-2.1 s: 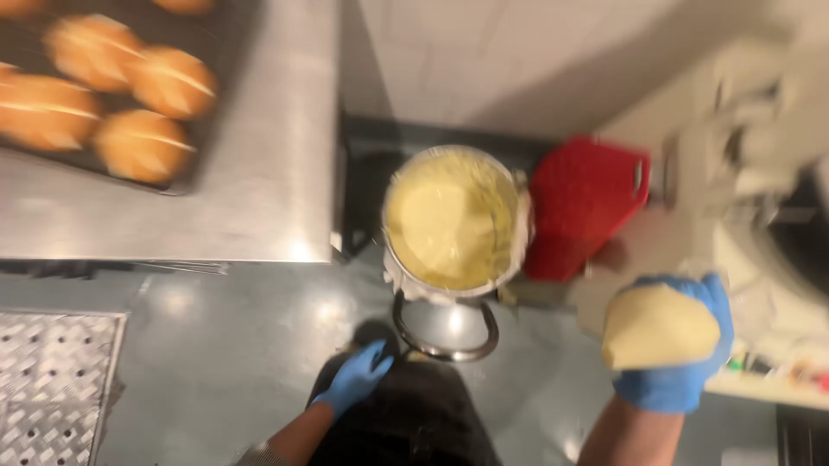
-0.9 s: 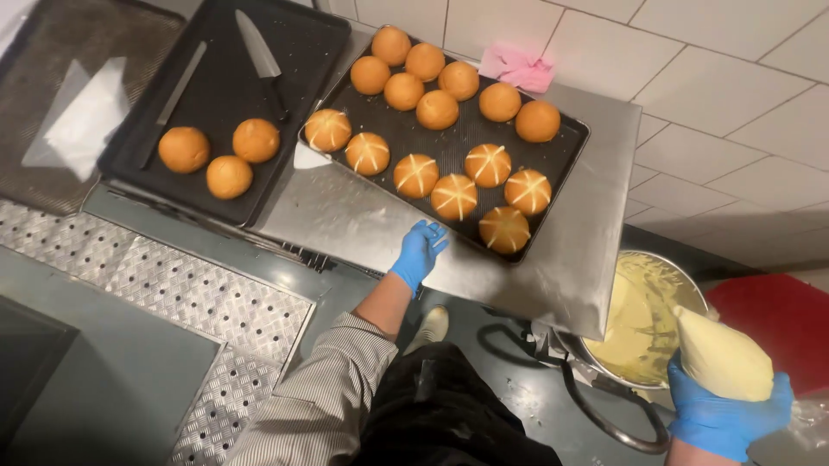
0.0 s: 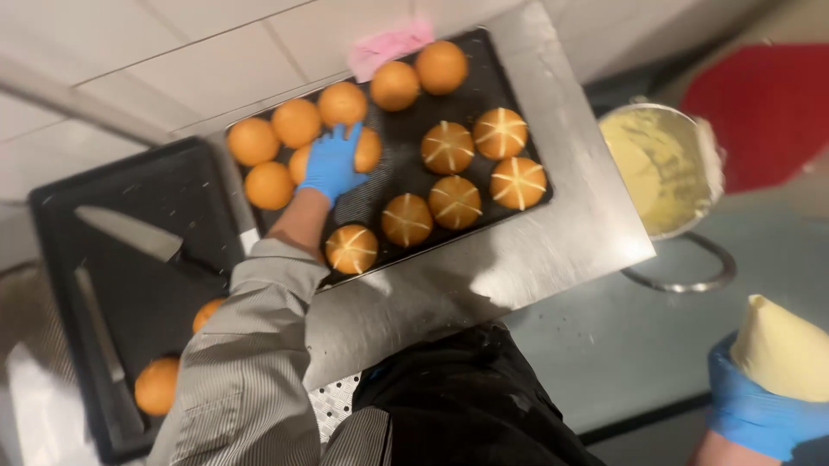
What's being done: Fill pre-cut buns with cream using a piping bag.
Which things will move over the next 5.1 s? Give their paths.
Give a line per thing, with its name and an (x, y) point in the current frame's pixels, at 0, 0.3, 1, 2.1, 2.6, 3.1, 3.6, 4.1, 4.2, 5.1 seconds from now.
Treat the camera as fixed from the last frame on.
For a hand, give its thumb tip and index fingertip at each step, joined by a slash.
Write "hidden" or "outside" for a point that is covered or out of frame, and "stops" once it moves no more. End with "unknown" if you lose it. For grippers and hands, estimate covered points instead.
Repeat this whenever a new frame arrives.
piping bag of cream: (784, 349) (791, 382) (772, 303) (611, 286) (600, 277) (625, 276) (615, 278) (628, 286) (623, 287) (613, 286)
round pre-cut bun: (361, 149) (394, 173) (525, 281) (528, 275) (534, 276) (536, 279) (537, 282) (541, 294) stops
left hand: (369, 177)/(359, 123) (402, 200)/(393, 146) (532, 322)/(526, 297) (535, 319)/(522, 295) (532, 323)/(522, 308) (520, 289)/(536, 272) (513, 323)/(515, 299) (518, 317)/(531, 297) (520, 325)/(529, 304) (514, 318)/(526, 299)
right hand: (732, 347)/(749, 350) (745, 353)/(755, 359) (825, 299)/(782, 275) (630, 271)/(604, 273) (614, 256)/(601, 273) (621, 260)/(608, 275) (602, 265)/(591, 279) (606, 272)/(593, 279) (599, 278)/(590, 284) (586, 280)/(586, 278)

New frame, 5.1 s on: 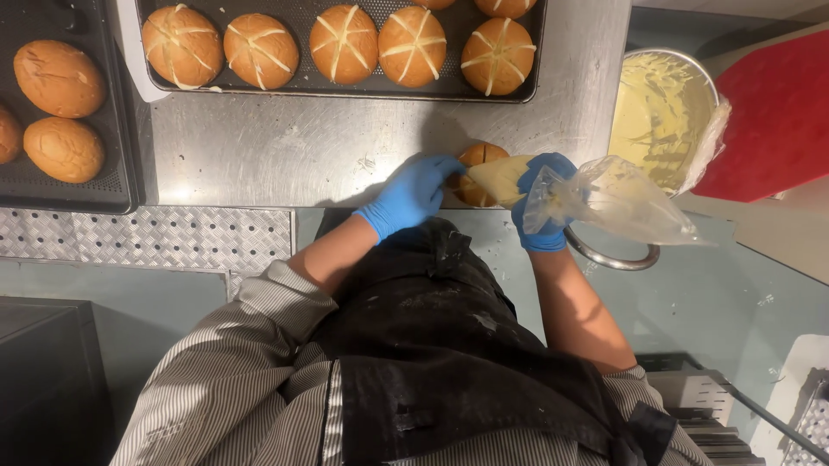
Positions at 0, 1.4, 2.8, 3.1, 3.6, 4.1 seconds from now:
piping bag of cream: (557, 189) (559, 197) (571, 187) (676, 210) (655, 224) (668, 216)
round pre-cut bun: (482, 173) (491, 166) (481, 167) (482, 172) (493, 164) (399, 69)
left hand: (438, 186)/(459, 170) (442, 193)/(463, 167) (447, 189)/(452, 162) (451, 182)/(458, 171) (479, 175)/(486, 161) (349, 76)/(364, 51)
right hand: (533, 174)/(533, 173) (537, 187)/(540, 180) (594, 167)/(570, 178) (813, 208)/(748, 207) (713, 225)/(678, 191) (724, 214)/(690, 179)

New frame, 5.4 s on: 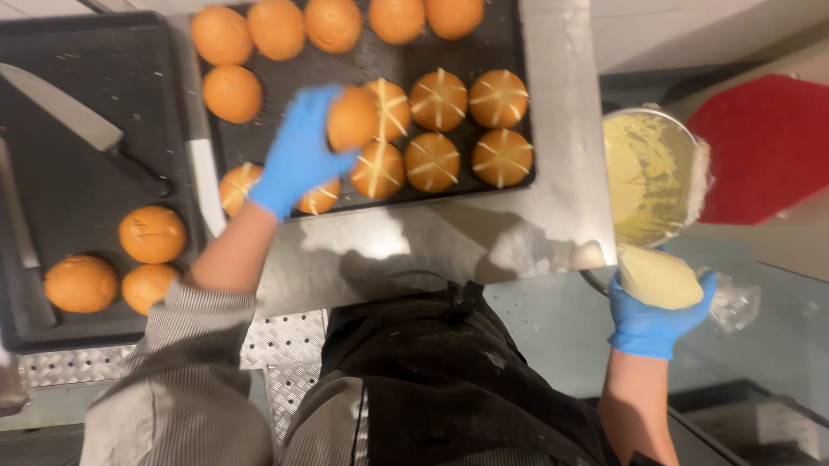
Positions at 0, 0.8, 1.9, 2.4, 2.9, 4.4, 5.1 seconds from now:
piping bag of cream: (662, 278) (647, 264) (575, 255) (580, 252) (574, 246) (583, 252) (580, 237)
round pre-cut bun: (351, 119) (492, 254) stops
left hand: (357, 155)/(344, 95) (482, 281)/(485, 241) (494, 288)/(484, 244) (484, 289)/(481, 257) (463, 271)/(469, 251) (467, 274)/(482, 250) (468, 263)/(486, 234)
right hand: (717, 279)/(681, 255) (689, 253)/(656, 228) (602, 241)/(576, 237) (580, 240)/(558, 238) (552, 236)/(548, 241) (551, 238)/(550, 241) (543, 235)/(544, 235)

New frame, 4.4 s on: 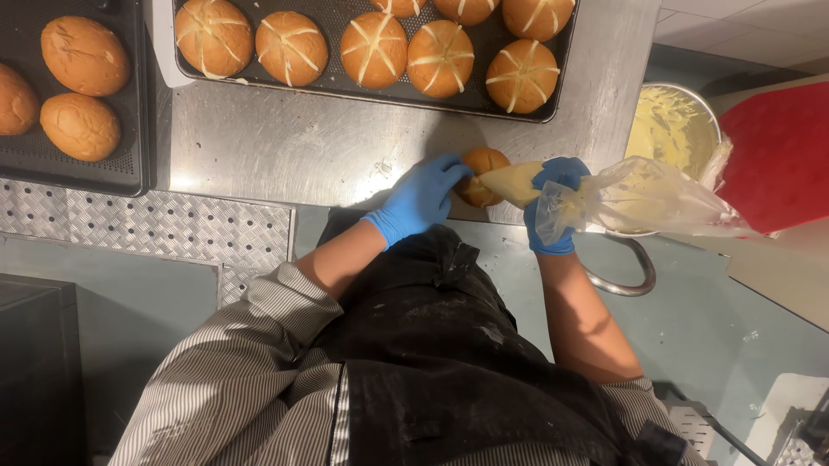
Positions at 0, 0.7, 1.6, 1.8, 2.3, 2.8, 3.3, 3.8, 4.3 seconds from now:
piping bag of cream: (576, 194) (575, 180) (578, 186) (570, 192) (566, 187) (561, 193) (564, 189) (644, 190) (669, 225)
round pre-cut bun: (483, 176) (483, 171) (483, 177) (477, 181) (477, 179) (475, 177) (481, 172) (489, 163) (492, 152)
left hand: (444, 196)/(467, 172) (448, 184)/(476, 154) (447, 182)/(475, 159) (437, 197)/(463, 177) (437, 193)/(457, 161) (434, 203)/(456, 178) (452, 208)/(453, 182) (476, 199)/(481, 178) (483, 168)/(481, 141)
right hand: (547, 172)/(543, 177) (536, 171)/(538, 170) (537, 174)/(538, 175) (530, 176)/(534, 179) (526, 174)/(528, 178) (519, 194)/(535, 180) (534, 179)/(544, 172) (748, 187)/(712, 182) (741, 257)/(698, 197)

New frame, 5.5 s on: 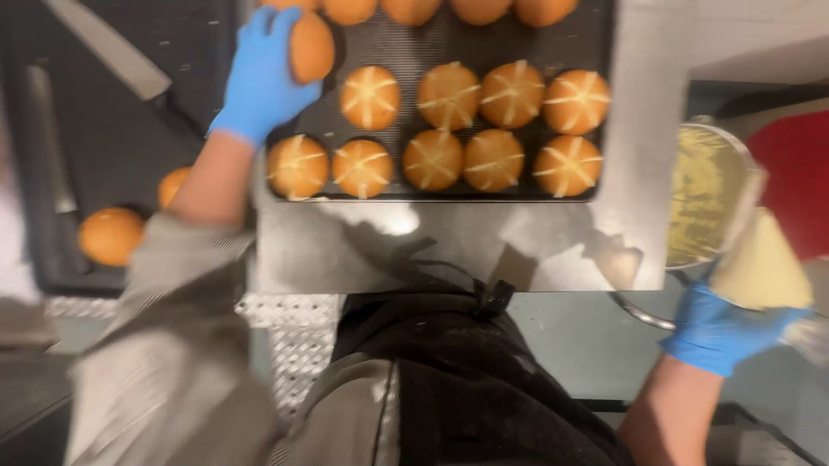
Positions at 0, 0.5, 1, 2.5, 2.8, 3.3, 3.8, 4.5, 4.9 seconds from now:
piping bag of cream: (762, 268) (738, 253) (648, 246) (601, 231) (615, 241) (606, 229) (614, 236) (615, 232) (624, 244)
round pre-cut bun: (310, 48) (513, 244) (516, 236) (516, 234) (521, 239) (525, 233) (524, 240) (533, 241) (531, 244)
left hand: (314, 92)/(300, 25) (505, 277)/(515, 229) (501, 267)/(512, 247) (486, 258)/(492, 238) (487, 245)/(513, 225) (484, 263)/(499, 233) (491, 246)/(515, 227) (495, 266)/(507, 245) (497, 245)/(520, 228)
right hand: (665, 232)/(671, 238) (698, 238)/(717, 233) (701, 238)/(663, 225) (582, 222)/(566, 229) (575, 231)/(574, 224) (573, 223)/(567, 221) (578, 227)/(575, 229) (582, 222)/(575, 232) (581, 235)/(581, 235)

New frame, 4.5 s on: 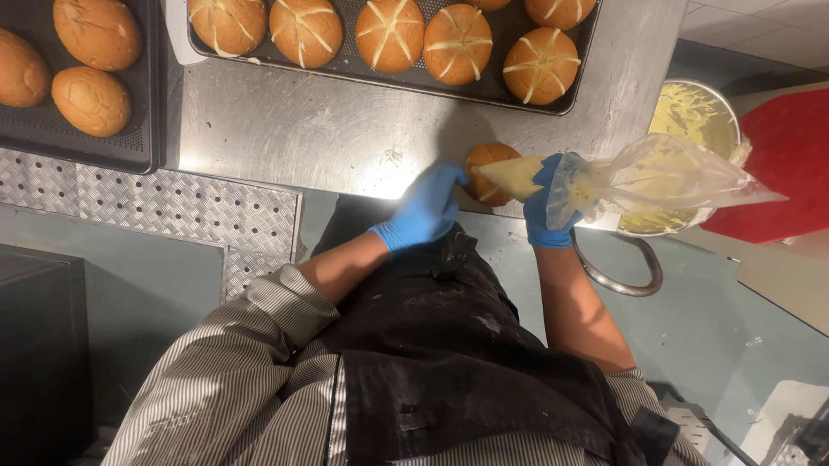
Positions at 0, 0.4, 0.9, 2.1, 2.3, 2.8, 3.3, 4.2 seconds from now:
piping bag of cream: (583, 180) (589, 195) (582, 193) (586, 205) (577, 207) (585, 201) (702, 217) (683, 191)
round pre-cut bun: (494, 173) (491, 178) (497, 179) (499, 178) (495, 178) (499, 173) (507, 171) outside
left hand: (448, 196)/(465, 174) (455, 173)/(483, 158) (449, 196)/(466, 169) (466, 176)/(493, 164) (457, 192)/(478, 172) (460, 200)/(461, 170) (484, 185)/(487, 171) outside
right hand: (552, 164)/(542, 175) (547, 180)/(548, 180) (543, 179)/(541, 188) (549, 186)/(548, 190) (543, 184)/(545, 191) (543, 188)/(550, 190) (802, 226)/(742, 209) (689, 186)/(706, 175)

